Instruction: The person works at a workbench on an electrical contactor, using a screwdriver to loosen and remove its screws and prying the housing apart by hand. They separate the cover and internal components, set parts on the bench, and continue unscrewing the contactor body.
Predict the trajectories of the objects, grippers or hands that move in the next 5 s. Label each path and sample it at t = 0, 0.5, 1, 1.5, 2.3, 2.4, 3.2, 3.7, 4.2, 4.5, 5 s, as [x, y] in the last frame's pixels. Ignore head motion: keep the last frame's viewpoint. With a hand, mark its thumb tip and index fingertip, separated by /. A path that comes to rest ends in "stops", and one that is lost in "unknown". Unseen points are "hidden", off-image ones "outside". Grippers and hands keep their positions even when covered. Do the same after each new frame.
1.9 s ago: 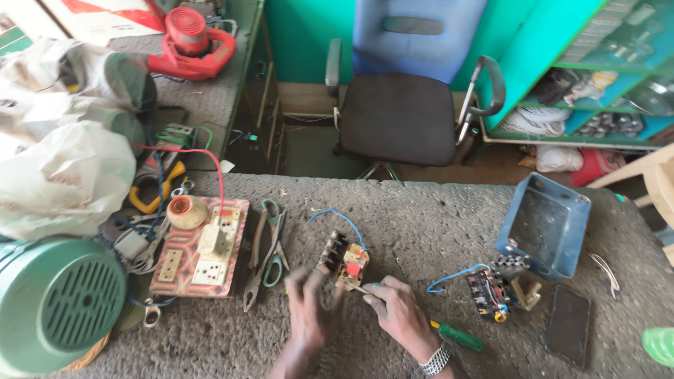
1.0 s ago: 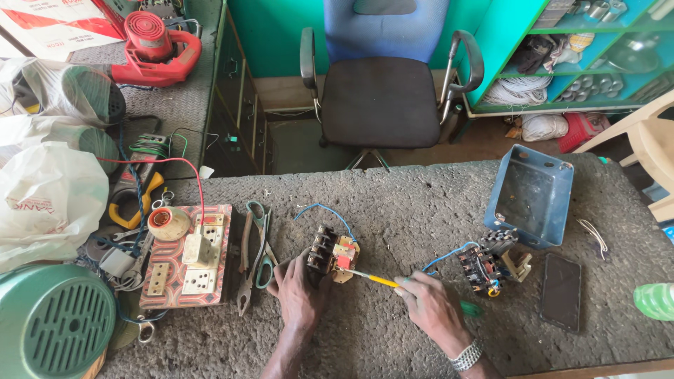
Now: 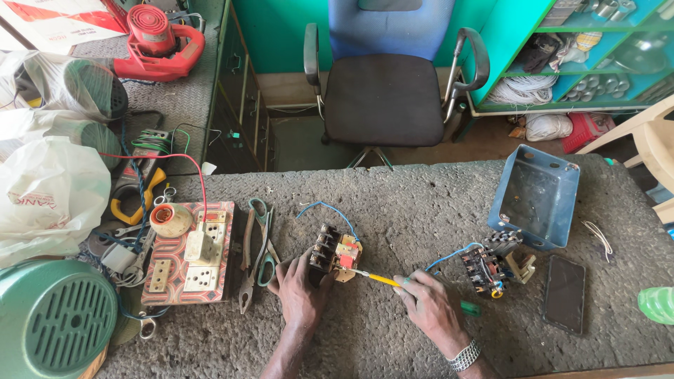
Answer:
right hand: [397, 290]/[397, 277] [395, 284]/[395, 276] [400, 286]/[398, 279] [397, 286]/[396, 277] [392, 286]/[398, 277] [391, 283]/[395, 274] [380, 279]/[383, 273] [379, 277]/[375, 268] [376, 276]/[370, 268] [383, 276]/[373, 266] [379, 270]/[375, 269]

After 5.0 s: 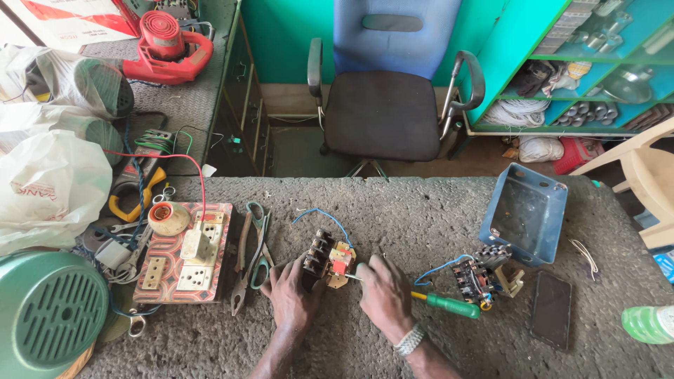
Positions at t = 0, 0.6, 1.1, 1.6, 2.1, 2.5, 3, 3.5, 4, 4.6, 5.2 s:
green-handled screwdriver with yellow shaft: [416, 295] [429, 310] stops
left hand: [326, 284]/[305, 252] [323, 279]/[308, 245] [319, 301]/[327, 274] [330, 303]/[327, 276] [328, 306]/[327, 278] [328, 307]/[325, 278] [331, 308]/[327, 280] [331, 309]/[324, 281] [330, 310]/[326, 280] stops
right hand: [371, 280]/[366, 279] [384, 312]/[387, 306] [347, 291]/[356, 247] [349, 285]/[349, 256] stops

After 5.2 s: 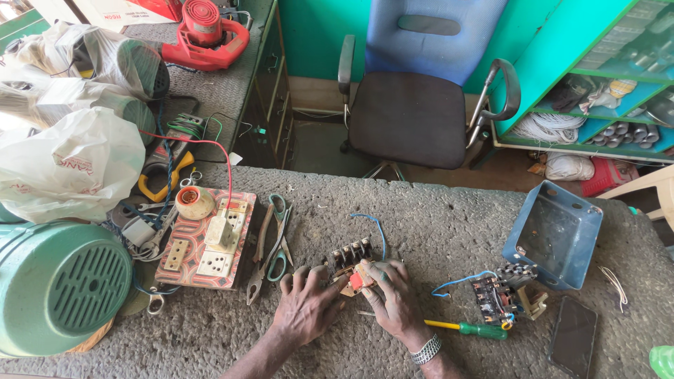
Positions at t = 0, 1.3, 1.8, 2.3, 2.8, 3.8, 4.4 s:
long brass screw: hidden hidden hidden hidden [343, 284] [372, 304] [372, 304]
left hand: [343, 308]/[345, 278] [343, 306]/[345, 275] [343, 307]/[343, 275] [341, 303]/[346, 274] [347, 290]/[344, 276] [360, 302]/[326, 258] [366, 305]/[343, 248]
right hand: [364, 289]/[366, 262] [364, 289]/[366, 260] [364, 289]/[366, 262] [364, 288]/[366, 260] [363, 288]/[365, 259] [412, 323]/[413, 309] [436, 327]/[434, 314]

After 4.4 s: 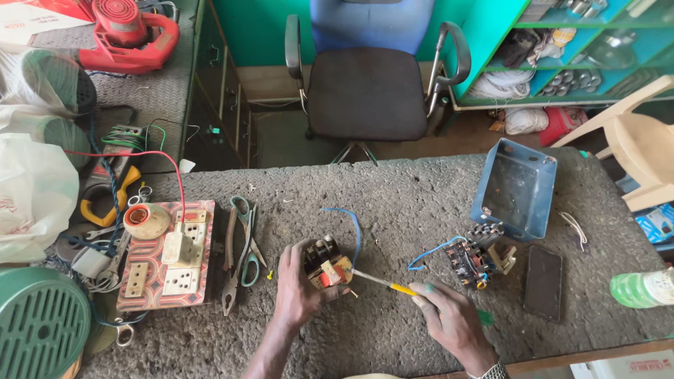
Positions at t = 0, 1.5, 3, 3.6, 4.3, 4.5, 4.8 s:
contactor with red coil and blue wire: [327, 265] [323, 275] [321, 272] [315, 277] [319, 275] stops
green-handled screwdriver with yellow shaft: [430, 297] [399, 303] [400, 311] [426, 312] [402, 315] [404, 315] [399, 319]
left hand: [346, 292]/[314, 240] [344, 294]/[302, 258] [337, 291]/[298, 257] [328, 306]/[289, 258] [330, 300]/[296, 256] stops
right hand: [416, 299]/[413, 287] [384, 302]/[384, 296] [396, 316]/[384, 300] [435, 328]/[438, 310] [415, 330]/[419, 318] [413, 327]/[417, 319] [413, 330]/[413, 327]

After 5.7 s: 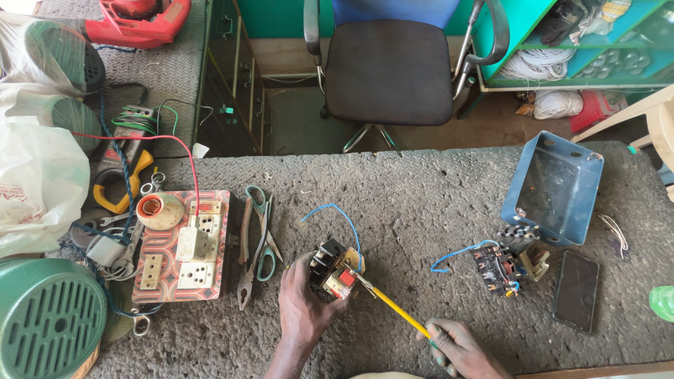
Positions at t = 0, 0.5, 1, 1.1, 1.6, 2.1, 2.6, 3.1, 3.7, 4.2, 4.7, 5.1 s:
contactor with red coil and blue wire: [336, 270] [335, 269] [336, 267] [338, 267] [337, 267] [339, 265] [336, 263] [341, 254] [334, 260] stops
green-handled screwdriver with yellow shaft: [417, 325] [419, 327] [426, 311] [429, 311] [423, 305] [429, 297] [434, 290] [432, 287] [437, 281] [430, 292] [428, 294] [425, 288]
left hand: [348, 294]/[313, 252] [350, 296]/[315, 256] [352, 292]/[320, 255] [352, 293]/[322, 257] [349, 290]/[318, 270] [356, 287]/[321, 246] [337, 292]/[317, 225] [357, 262]/[336, 221] [345, 291]/[321, 234] [346, 288]/[326, 238] [345, 288]/[319, 235] [342, 291]/[318, 234]
right hand: [430, 331]/[422, 338] [440, 344]/[420, 327] [436, 328]/[432, 297] [440, 324]/[438, 301] [427, 315]/[428, 303] [411, 292]/[414, 284] [408, 286]/[410, 277] [404, 280]/[404, 271] [390, 268]/[393, 260] [384, 275]/[386, 266] [379, 275]/[384, 271] [375, 272]/[379, 267]

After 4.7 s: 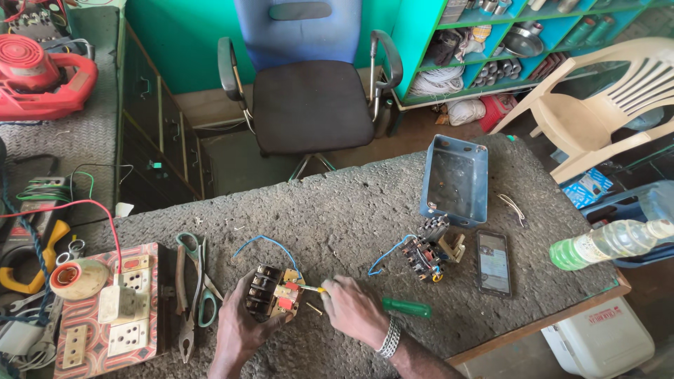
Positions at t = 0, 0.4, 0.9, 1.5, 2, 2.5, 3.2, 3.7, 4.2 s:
green-handled screwdriver with yellow shaft: [369, 300] [366, 296] [364, 296] [395, 290] stops
left hand: [291, 315]/[257, 269] [288, 319]/[257, 268] [286, 318]/[259, 267] [287, 319]/[261, 268] [290, 314]/[276, 262] [304, 333]/[260, 273] [299, 326]/[262, 276] [301, 323]/[261, 282] [300, 322]/[258, 276]
right hand: [324, 295]/[329, 289] [321, 294]/[325, 288] [318, 293]/[322, 286] [348, 284]/[347, 271] [306, 304]/[300, 286] [309, 292]/[305, 251] [312, 295]/[309, 253] stops

